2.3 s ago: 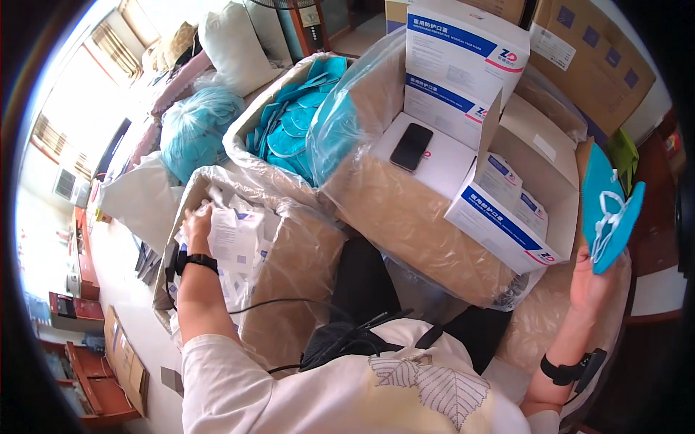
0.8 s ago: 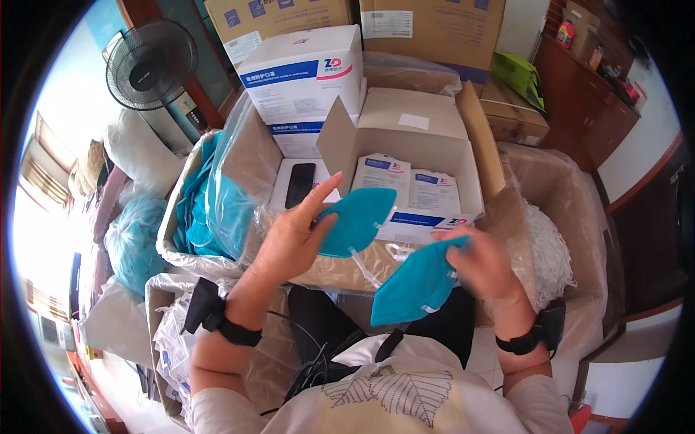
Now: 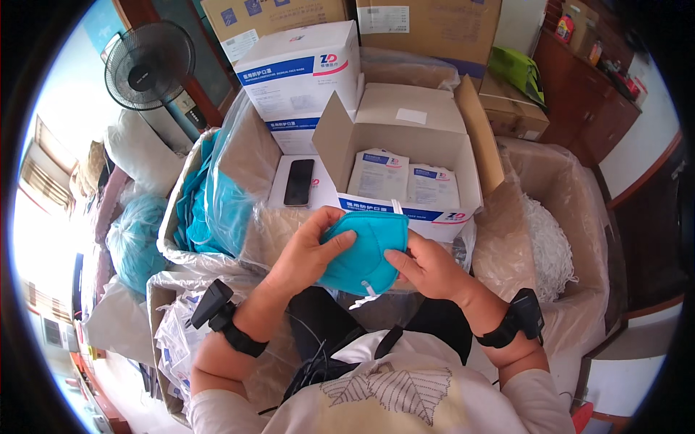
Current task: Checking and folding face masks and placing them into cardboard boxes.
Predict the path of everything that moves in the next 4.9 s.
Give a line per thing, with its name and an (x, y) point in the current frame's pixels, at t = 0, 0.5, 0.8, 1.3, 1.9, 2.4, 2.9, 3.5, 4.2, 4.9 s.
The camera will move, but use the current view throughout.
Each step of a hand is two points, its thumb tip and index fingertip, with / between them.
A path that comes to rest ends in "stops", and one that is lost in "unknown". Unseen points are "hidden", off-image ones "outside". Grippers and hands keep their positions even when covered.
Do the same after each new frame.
pair of teal face masks: (366, 253) (334, 305) (288, 278) (278, 251) (254, 233) (348, 325) (315, 338) (293, 360) (307, 328) (282, 327)
white elastic mask straps: (365, 296) (362, 311) (337, 250) (332, 249) (311, 257) (387, 278) (385, 295) (386, 344) (350, 267) (354, 301)
left hand: (351, 232)/(348, 214) (384, 249)/(373, 244) (336, 199)/(327, 203) (340, 170)/(335, 162) (299, 159)/(292, 151) (395, 283)/(397, 227) (371, 296)/(365, 306) (347, 348)/(327, 345) (348, 266)/(340, 288) (326, 301)/(310, 298)
right hand: (388, 256)/(384, 242) (375, 288)/(369, 283) (373, 268)/(372, 273) (353, 268)/(338, 258) (339, 284)/(335, 300) (383, 261)/(384, 260) (388, 294)/(396, 300) (433, 348)/(440, 351) (363, 267)/(358, 285) (420, 316)/(425, 326)

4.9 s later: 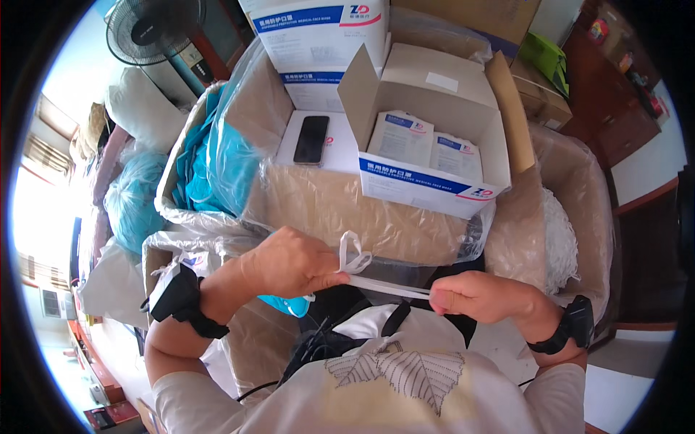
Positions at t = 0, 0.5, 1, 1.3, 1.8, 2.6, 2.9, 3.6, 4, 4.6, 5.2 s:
pair of teal face masks: (287, 304) (287, 276) (346, 254) (346, 239) (380, 235) (370, 247) (218, 169) (311, 237) (352, 251) (345, 260) (340, 263)
white elastic mask straps: (369, 277) (321, 212) (346, 198) (334, 181) (376, 201) (395, 187) (421, 298) (363, 191) (384, 229) (371, 207) (335, 234)
left hand: (338, 275)/(320, 271) (300, 197)/(308, 208) (318, 166)/(340, 165) (301, 157)/(328, 152) (322, 190)/(325, 187) (381, 203)/(367, 204) (216, 138)/(226, 151) (321, 179)/(354, 177) (367, 216)/(363, 198) (356, 213)/(344, 211) (348, 216)/(346, 209)
right hand: (439, 299)/(442, 310) (403, 271)/(401, 275) (363, 298)/(354, 286) (374, 290)/(381, 275) (399, 220)/(388, 207) (394, 223)/(403, 222) (433, 288)/(436, 289) (349, 230)/(360, 209) (373, 234)/(379, 226) (375, 242)/(386, 234) (360, 262)/(366, 259)

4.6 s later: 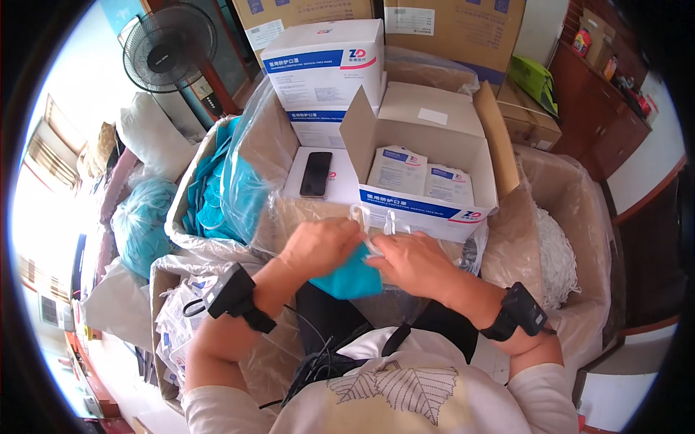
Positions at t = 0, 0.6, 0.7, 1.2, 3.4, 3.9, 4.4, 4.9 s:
pair of teal face masks: (350, 278) (345, 280) (332, 280) (214, 209) hidden hidden hidden hidden
white elastic mask straps: (372, 230) (340, 255) (353, 263) (541, 221) hidden hidden hidden hidden
white printed mask pouch: (399, 171) (399, 171) (399, 171) (399, 171) (398, 161) (421, 188) (358, 287) (363, 259)
left hand: (359, 236)/(348, 234) (352, 240)/(350, 234) (351, 242)/(346, 236) (188, 192)/(194, 191) (390, 215)/(392, 195) (407, 166)/(411, 167) (392, 259)/(388, 255) (373, 206)/(376, 211)
right hand: (375, 261)/(386, 254) (363, 276)/(368, 274) (362, 294)/(370, 290) (548, 235)/(547, 229) (416, 163)/(426, 165) (461, 222)/(460, 196) (403, 267)/(411, 260) (395, 269)/(404, 262)

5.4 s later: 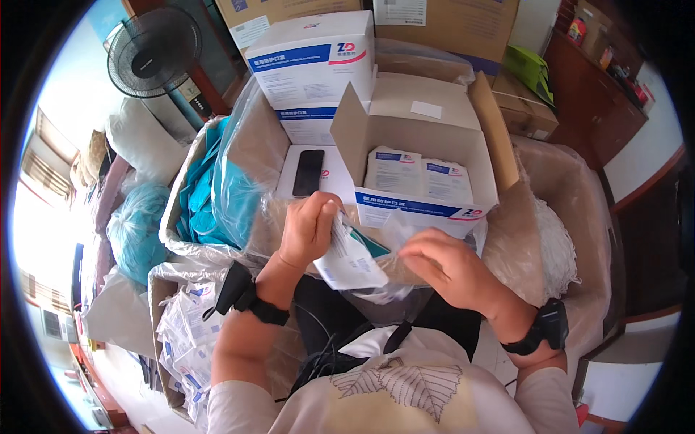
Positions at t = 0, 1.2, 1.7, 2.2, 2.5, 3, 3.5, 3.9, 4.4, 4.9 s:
white printed mask pouch: (350, 258) (363, 267) (349, 280) (344, 282) (345, 282) (312, 250) (193, 312) (200, 303) (200, 303) hidden
pair of teal face masks: (369, 243) (380, 237) (411, 296) (382, 274) (380, 271) (386, 200) (456, 170) (446, 188) (417, 220) (407, 257)
left hand: (332, 201)/(338, 207) (353, 219)/(354, 218) (345, 226)/(352, 226) (323, 227)/(335, 225) (328, 229)/(336, 226) (264, 203)/(269, 204) (167, 323)/(165, 330) (233, 332)/(212, 311) (193, 299)/(184, 302) (373, 232)/(378, 226)
right hand: (408, 271)/(407, 257) (371, 249)/(372, 240) (388, 257)/(389, 243) (366, 247)/(368, 231) (365, 241)/(368, 230) (419, 183)/(416, 185) (489, 176)/(479, 168) (478, 181)/(471, 176) (460, 206)/(462, 209) (466, 247)/(464, 245)

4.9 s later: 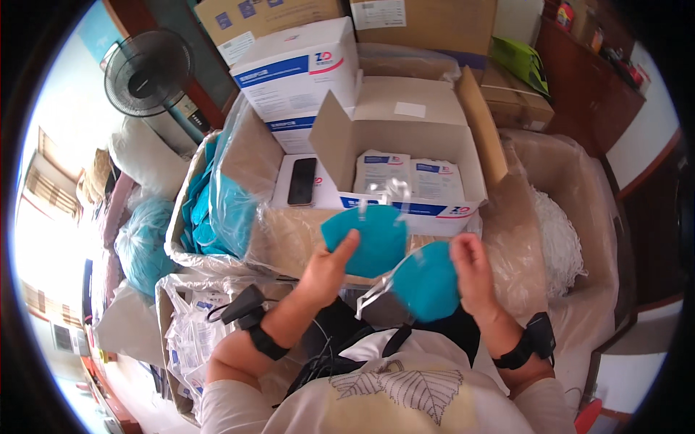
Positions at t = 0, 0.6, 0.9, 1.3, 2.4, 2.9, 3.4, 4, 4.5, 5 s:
pair of teal face masks: (393, 258) (396, 276) (386, 283) (370, 307) (302, 309) (290, 332) (337, 330) (289, 353) (256, 330) (286, 297)
left hand: (356, 235)/(364, 229) (382, 275)/(395, 269) (384, 279)/(393, 272) (360, 310)/(373, 286) (354, 271)/(340, 272) (338, 285)/(346, 302) (379, 291)/(363, 286) (340, 333)/(310, 323) (288, 290)/(271, 292) (305, 210)/(308, 245)
right hand: (454, 245)/(453, 244) (432, 255)/(431, 247) (417, 270)/(419, 259) (379, 305)/(372, 270) (404, 276)/(399, 283) (417, 289)/(409, 295) (396, 286)/(382, 300) (431, 334)/(439, 340) (473, 303)/(478, 310) (358, 241)/(345, 257)

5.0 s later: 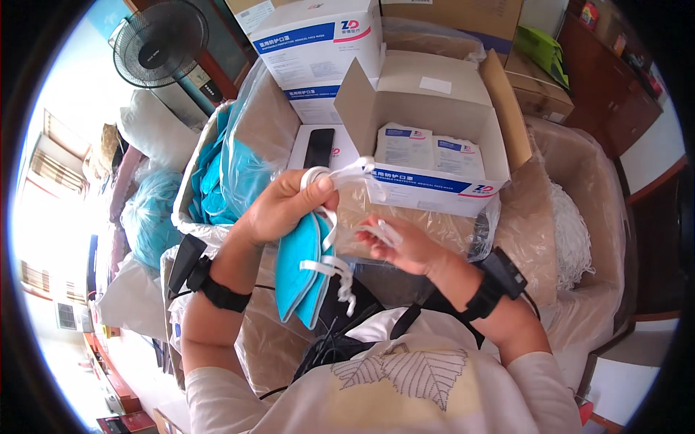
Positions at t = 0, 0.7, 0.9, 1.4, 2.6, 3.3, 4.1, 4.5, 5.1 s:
pair of teal face masks: (304, 269) (300, 263) (308, 253) (291, 246) (359, 299) (363, 307) (316, 313) (260, 256) (354, 251)
left hand: (329, 175)/(330, 213) (305, 168)/(318, 203) (327, 161)/(343, 196) (298, 163)/(317, 193) (397, 255)/(400, 248) (401, 261)/(397, 261) (368, 291)/(343, 285) (258, 192)/(266, 208) (343, 184)/(357, 195)
right hand: (378, 214)/(363, 230) (396, 227)/(387, 242) (367, 226)/(349, 248) (365, 236)/(348, 250) (422, 246)/(422, 255) (420, 251)/(417, 254) (437, 294)/(441, 301) (477, 272)/(474, 283) (385, 267)/(371, 260)

